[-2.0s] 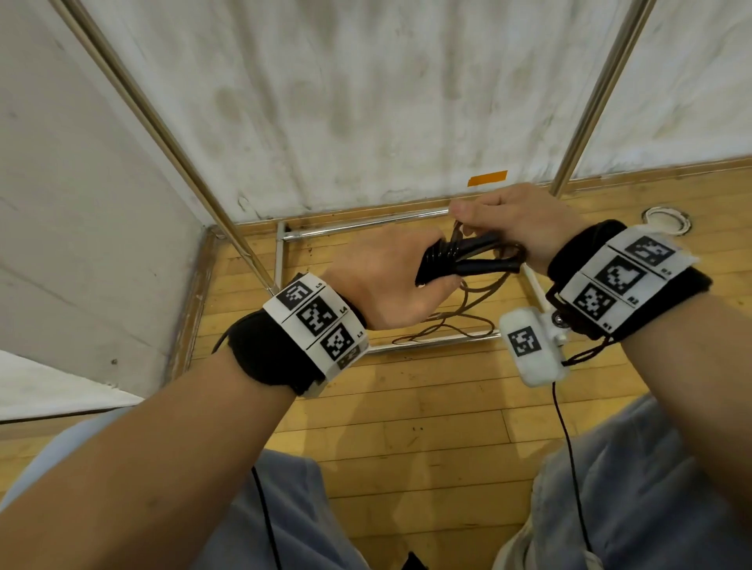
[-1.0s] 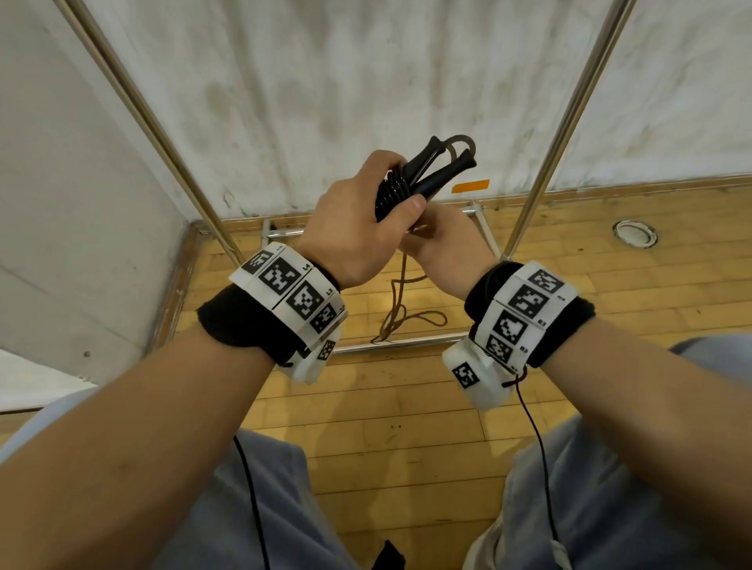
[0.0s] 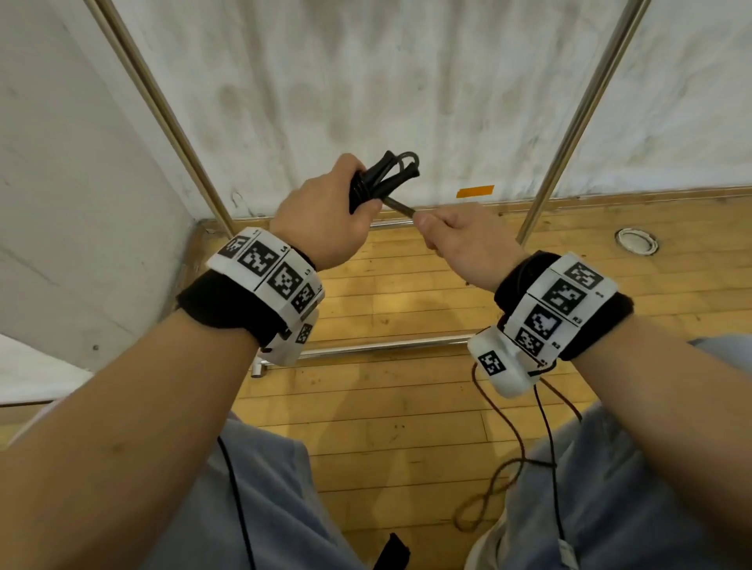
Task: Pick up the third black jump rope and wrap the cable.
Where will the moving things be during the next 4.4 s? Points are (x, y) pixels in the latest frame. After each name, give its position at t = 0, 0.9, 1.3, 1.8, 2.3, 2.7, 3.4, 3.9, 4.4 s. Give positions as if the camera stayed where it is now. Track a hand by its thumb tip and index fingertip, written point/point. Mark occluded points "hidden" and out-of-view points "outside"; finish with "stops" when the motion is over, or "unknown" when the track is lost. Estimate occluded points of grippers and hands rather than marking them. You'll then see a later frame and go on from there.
black jump rope: (367, 188) (431, 256) (439, 241) (409, 199) (387, 198) (385, 225) (440, 257) (427, 234) (418, 215)
left hand: (377, 195)/(364, 173) (445, 269)/(426, 262) (454, 258)/(438, 236) (429, 202)/(412, 187) (404, 208)/(393, 177) (394, 239)/(381, 218) (459, 270)/(442, 261) (447, 246)/(443, 230) (439, 219)/(419, 211)
right hand: (415, 207)/(438, 245) (435, 201)/(449, 232) (437, 203)/(434, 224) (413, 230)/(405, 234) (422, 226)/(414, 242) (416, 249)/(427, 272) (440, 196)/(457, 228) (432, 198)/(431, 228) (431, 230)/(427, 240)

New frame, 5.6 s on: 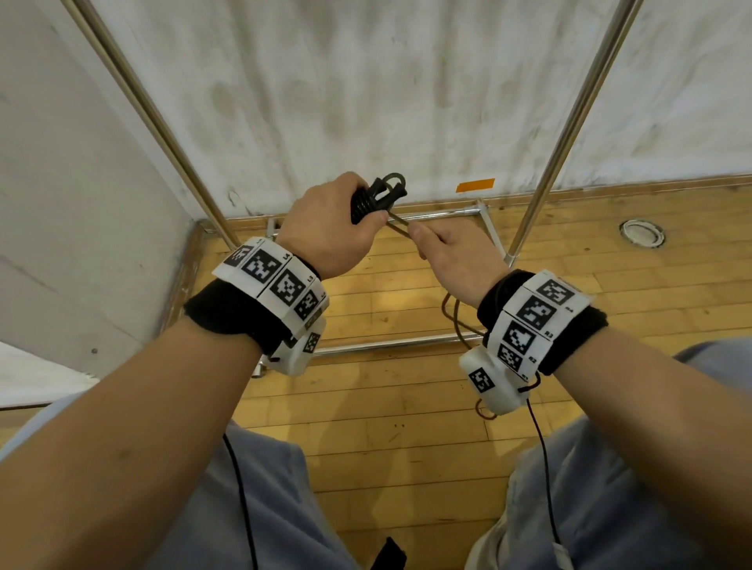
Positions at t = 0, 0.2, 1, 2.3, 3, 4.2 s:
black jump rope: (369, 203) (374, 211) (410, 251) (403, 203) (380, 181) (359, 188)
left hand: (384, 206)/(368, 189) (387, 218)/(377, 188) (420, 267)/(412, 252) (424, 196)/(417, 213) (403, 169)/(391, 180) (371, 187)/(359, 172)
right hand: (412, 220)/(428, 259) (410, 227)/(439, 263) (429, 204)/(440, 231) (438, 192)/(429, 210) (420, 203)/(417, 236) (403, 234)/(409, 259)

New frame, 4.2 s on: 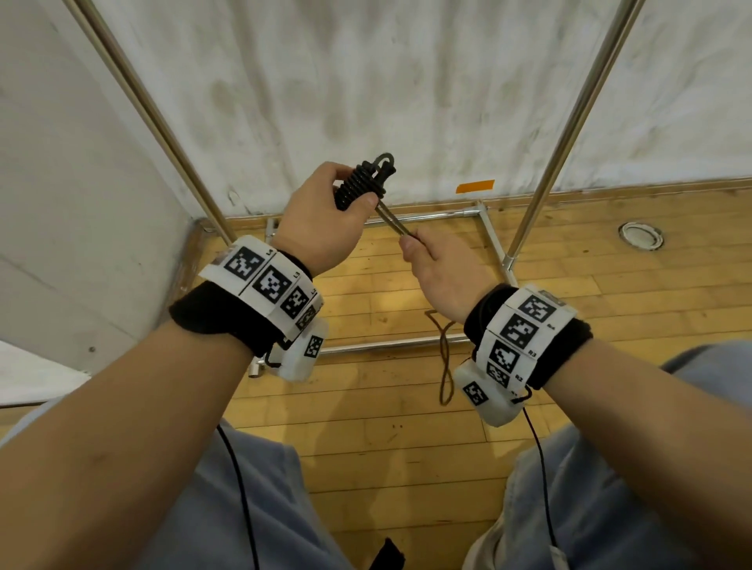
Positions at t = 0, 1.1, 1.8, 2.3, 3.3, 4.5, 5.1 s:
black jump rope: (358, 188) (409, 260) (420, 244) (413, 264) (368, 188) (351, 200) (366, 214)
left hand: (371, 187)/(358, 171) (432, 278)/(408, 264) (446, 253)/(427, 245) (438, 284)/(414, 269) (394, 178)/(370, 183) (374, 207)/(346, 186) (376, 225)/(353, 203)
right hand: (402, 234)/(408, 259) (415, 217)/(421, 242) (429, 195)/(421, 208) (420, 202)/(449, 241) (396, 207)/(391, 237) (385, 245)/(391, 268) (393, 237)/(419, 262)

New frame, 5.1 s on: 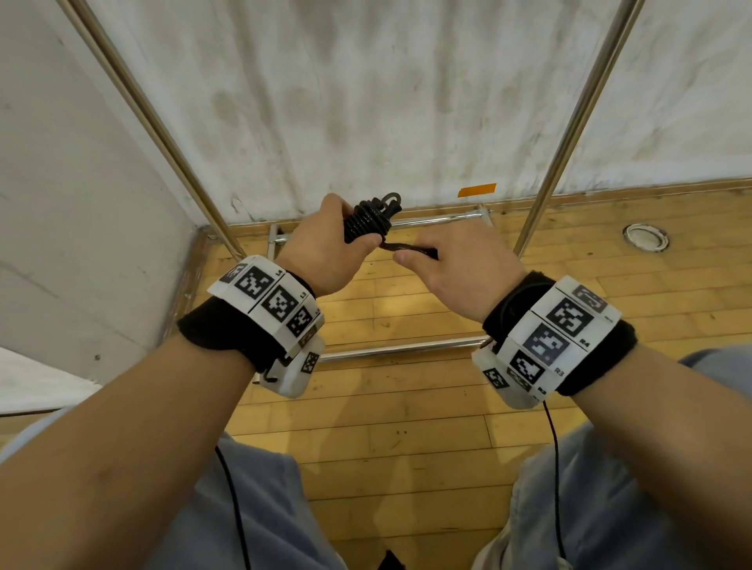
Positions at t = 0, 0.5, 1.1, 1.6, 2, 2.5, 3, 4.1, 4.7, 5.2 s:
black jump rope: (367, 221) (411, 268) (412, 253) (370, 209) (385, 207) (386, 228) (371, 213) (383, 213) (380, 220) (389, 208)
left hand: (376, 231)/(353, 210) (419, 285)/(411, 268) (435, 266)/(412, 262) (391, 198)/(357, 224) (399, 201)/(378, 224) (409, 229)/(390, 224) (404, 214)/(389, 209) (402, 230)/(396, 227) (403, 242)/(381, 209) (410, 223)/(388, 201)
right hand: (393, 244)/(420, 269) (408, 219)/(432, 244) (401, 205)/(420, 248) (378, 241)/(380, 263) (401, 226)/(405, 254) (406, 241)/(406, 266) (406, 241)/(399, 258) (412, 232)/(411, 236) (410, 234)/(407, 261) (427, 212)/(413, 236)

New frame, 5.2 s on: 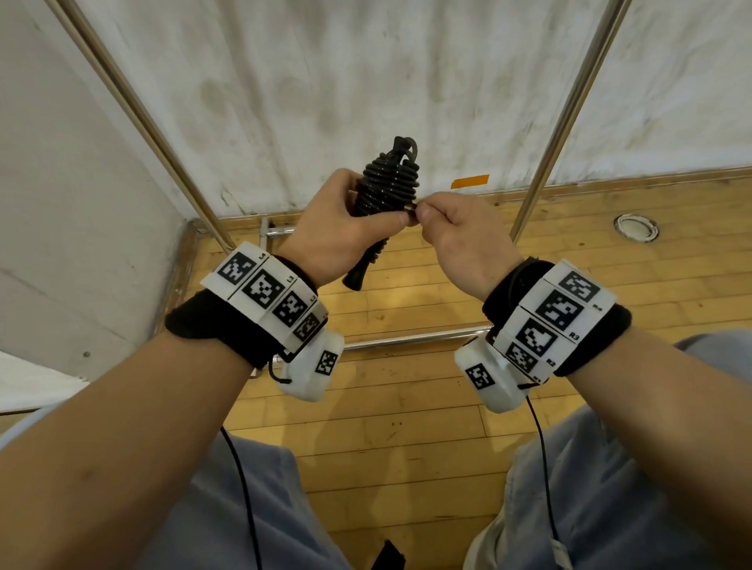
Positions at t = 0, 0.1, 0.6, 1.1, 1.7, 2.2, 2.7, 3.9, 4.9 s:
black jump rope: (383, 197) (379, 196) (370, 190) (366, 190) (369, 190) (382, 188) (389, 190) stops
left hand: (404, 212)/(381, 190) (405, 215)/(395, 199) (390, 198)/(373, 173) (385, 205)/(370, 178) (400, 218)/(371, 193) (397, 199)/(403, 187) (402, 198)/(391, 179) (402, 209)/(377, 182) (390, 217)/(399, 169)
right hand: (421, 201)/(407, 226) (417, 201)/(404, 224) (407, 203)/(406, 228) (396, 217)/(380, 222) (406, 213)/(378, 212) (418, 204)/(397, 198) (408, 189)/(408, 210) (414, 200)/(413, 197) (415, 190)/(407, 187)

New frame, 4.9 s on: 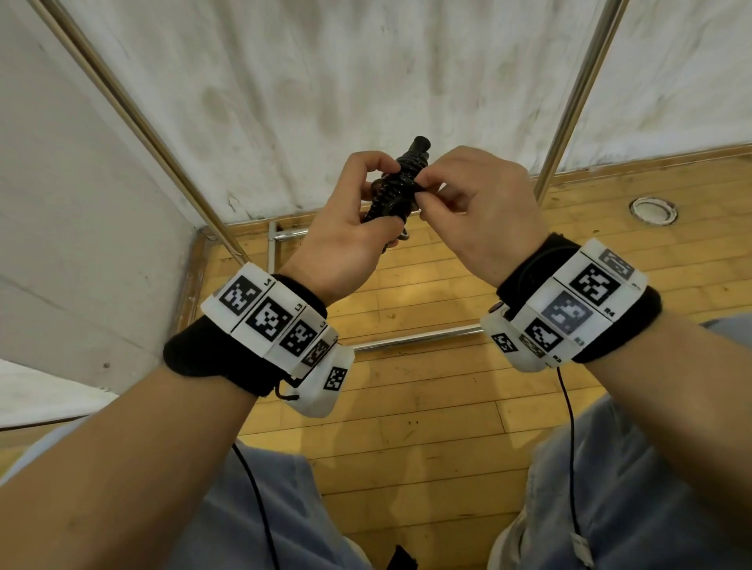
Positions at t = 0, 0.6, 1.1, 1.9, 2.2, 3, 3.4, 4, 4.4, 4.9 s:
black jump rope: (394, 195) (389, 195) (398, 192) (400, 191) (401, 188) (393, 180) (393, 184) (414, 192) (387, 214) (418, 200)
left hand: (396, 218)/(402, 168) (407, 223)/(399, 167) (409, 197)/(406, 177) (405, 194)/(409, 175) (404, 179)/(397, 187) (412, 161)/(402, 158) (407, 163)/(401, 174) (441, 179)/(426, 210) (408, 176)/(407, 177) (450, 186)/(434, 212)
right hand: (420, 188)/(411, 186) (414, 201)/(409, 199) (420, 202)/(422, 204) (409, 209)/(418, 198) (409, 207)/(413, 205) (406, 199)/(404, 213) (441, 176)/(428, 182) (443, 190)/(442, 204) (449, 179)/(433, 199) (458, 182)/(453, 202)

